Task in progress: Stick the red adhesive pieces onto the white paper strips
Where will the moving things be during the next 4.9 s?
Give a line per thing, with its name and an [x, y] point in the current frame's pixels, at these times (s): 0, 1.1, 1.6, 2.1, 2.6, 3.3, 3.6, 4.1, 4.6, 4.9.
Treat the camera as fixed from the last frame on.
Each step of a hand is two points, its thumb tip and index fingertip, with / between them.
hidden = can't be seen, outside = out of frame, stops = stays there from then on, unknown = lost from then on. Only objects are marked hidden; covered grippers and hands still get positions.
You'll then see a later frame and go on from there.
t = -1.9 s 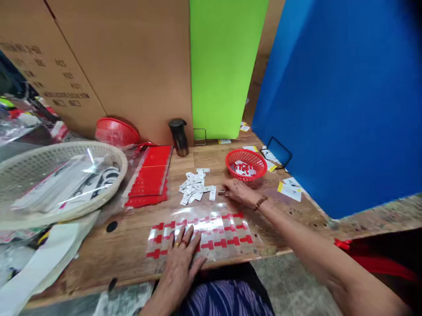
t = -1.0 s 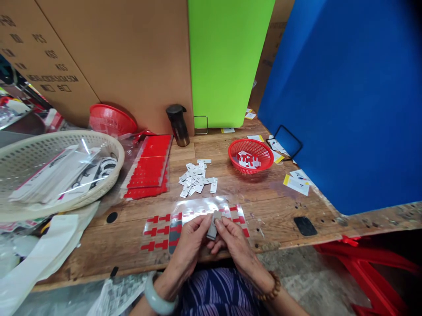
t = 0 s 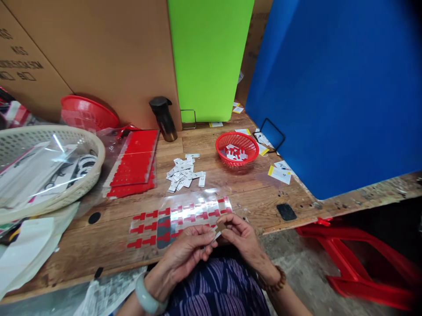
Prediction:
white paper strip: [218, 232] [222, 206] [223, 206] [221, 207] [209, 226] [210, 227] [211, 226] [211, 226] [209, 223] [208, 224]
red adhesive piece: hidden [230, 222] [229, 223] [234, 225] [216, 225] stops
left hand: [217, 234]/[216, 235] [228, 205]/[225, 205] [226, 205]/[224, 203] [226, 208]/[223, 203] [213, 234]/[215, 218] [215, 236]/[216, 220] [217, 236]/[218, 219] [220, 232]/[218, 221] [219, 227]/[216, 219] [217, 228]/[213, 219]
right hand: [223, 230]/[220, 223] [237, 221]/[231, 217] [238, 224]/[236, 230] [245, 226]/[244, 230] [224, 222]/[226, 224] [224, 224]/[226, 227] [225, 226]/[226, 229] [225, 225]/[226, 229] [225, 225]/[225, 230] [225, 222]/[223, 225]

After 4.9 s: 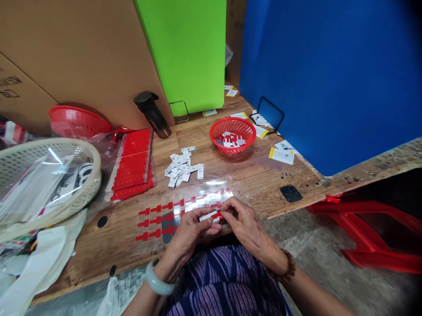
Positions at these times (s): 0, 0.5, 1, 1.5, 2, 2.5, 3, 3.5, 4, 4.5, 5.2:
white paper strip: [208, 216] [208, 217] [208, 217] [210, 217] [218, 148] hidden hidden hidden hidden hidden hidden
white paper strip: hidden hidden hidden hidden [189, 169] [190, 169] [193, 175] [207, 206] [221, 217] [216, 186] [215, 181]
red adhesive piece: [216, 215] [216, 216] [216, 216] [217, 216] [226, 152] hidden hidden hidden hidden hidden hidden
left hand: [217, 218]/[214, 210] [218, 219]/[215, 209] [214, 219]/[212, 210] [217, 213]/[216, 211] [201, 202]/[198, 199] [200, 202]/[199, 200] [198, 198]/[197, 198] [209, 207]/[211, 212] [222, 215]/[222, 219] [219, 181]/[218, 185] [218, 180]/[219, 185]
right hand: [225, 212]/[223, 215] [225, 213]/[222, 216] [225, 207]/[224, 197] [212, 208]/[220, 213] [227, 152]/[230, 156] [195, 172]/[191, 175] [198, 172]/[197, 176] [213, 204]/[211, 194] [231, 214]/[228, 202] [229, 190]/[229, 192] [230, 192]/[227, 196]

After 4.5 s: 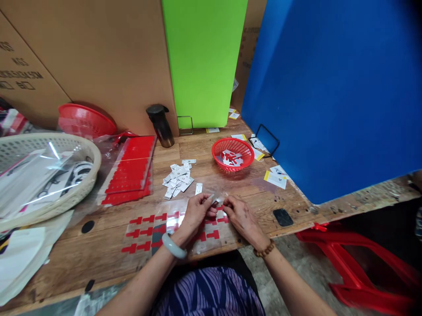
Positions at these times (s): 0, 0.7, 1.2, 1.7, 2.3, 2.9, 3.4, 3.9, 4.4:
white paper strip: [214, 201] [213, 196] [211, 196] [207, 207] [196, 230] [197, 229] stops
red adhesive piece: [220, 208] [220, 208] [221, 217] [222, 214] [203, 229] stops
left hand: [217, 197]/[215, 200] [215, 196]/[216, 200] [214, 195]/[214, 200] [209, 211]/[209, 206] [202, 237]/[205, 224] [203, 237]/[205, 224] [204, 235]/[206, 224] [207, 232]/[207, 225] [205, 227]/[202, 223]
right hand: [225, 207]/[224, 209] [226, 209]/[222, 212] [230, 214]/[229, 220] [228, 215]/[232, 217] [212, 227]/[212, 231] stops

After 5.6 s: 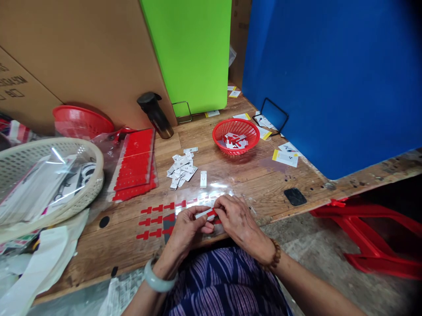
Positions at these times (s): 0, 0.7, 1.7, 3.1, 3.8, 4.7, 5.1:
white paper strip: [203, 179] [203, 179] [202, 181] [215, 198] [227, 187] [221, 190] [210, 214]
red adhesive piece: [231, 205] [231, 205] [231, 205] [231, 205] [233, 203] [236, 205] [217, 215]
left hand: [214, 215]/[210, 209] [212, 216]/[211, 208] [210, 204]/[204, 199] [217, 204]/[213, 196] [229, 190]/[226, 186] [226, 195]/[223, 186] [214, 223]/[214, 208]
right hand: [219, 209]/[217, 212] [213, 206]/[215, 213] [208, 178]/[202, 180] [238, 199]/[233, 198] [240, 204]/[233, 204] [243, 208]/[244, 210] [225, 210]/[226, 213]

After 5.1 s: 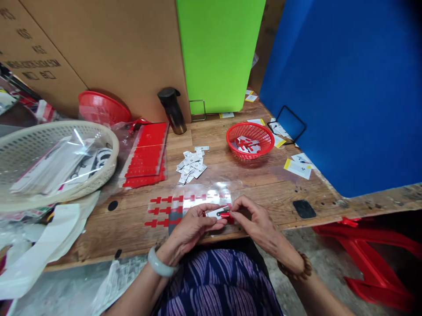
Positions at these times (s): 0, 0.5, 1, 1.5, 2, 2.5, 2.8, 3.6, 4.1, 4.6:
left hand: [220, 222]/[221, 208] [221, 225]/[220, 210] [224, 224]/[222, 210] [226, 221]/[222, 209] [225, 216]/[220, 209] [226, 219]/[220, 209] [226, 218]/[221, 208] [225, 217]/[219, 209] [221, 220]/[219, 211] [212, 210]/[212, 205]
right hand: [233, 211]/[233, 214] [231, 214]/[230, 218] [233, 214]/[231, 218] [231, 214]/[230, 218] [229, 216]/[229, 218] [233, 212]/[230, 214] [232, 212]/[231, 215] [229, 211]/[228, 210] [223, 213]/[223, 213] [225, 201]/[229, 205]

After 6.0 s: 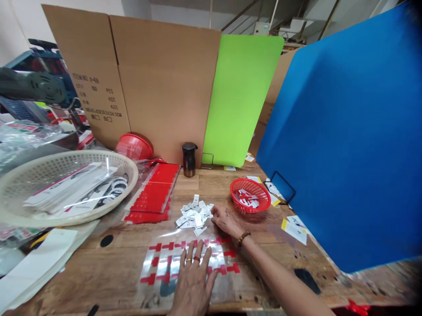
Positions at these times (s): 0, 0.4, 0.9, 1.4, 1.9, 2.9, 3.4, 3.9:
white paper strip: [212, 213] [212, 210] [217, 218] [215, 264] [214, 276] [222, 248] stops
left hand: [208, 268]/[211, 248] [210, 268]/[212, 248] [209, 268]/[210, 249] [214, 261]/[208, 260] [217, 270]/[210, 272] [225, 252]/[222, 245] stops
right hand: [216, 217]/[212, 215] [210, 211]/[210, 207] [226, 222]/[228, 223] [226, 270]/[220, 266] [224, 282]/[219, 278] [239, 266]/[237, 270] [239, 268]/[234, 270] [244, 276]/[242, 283]

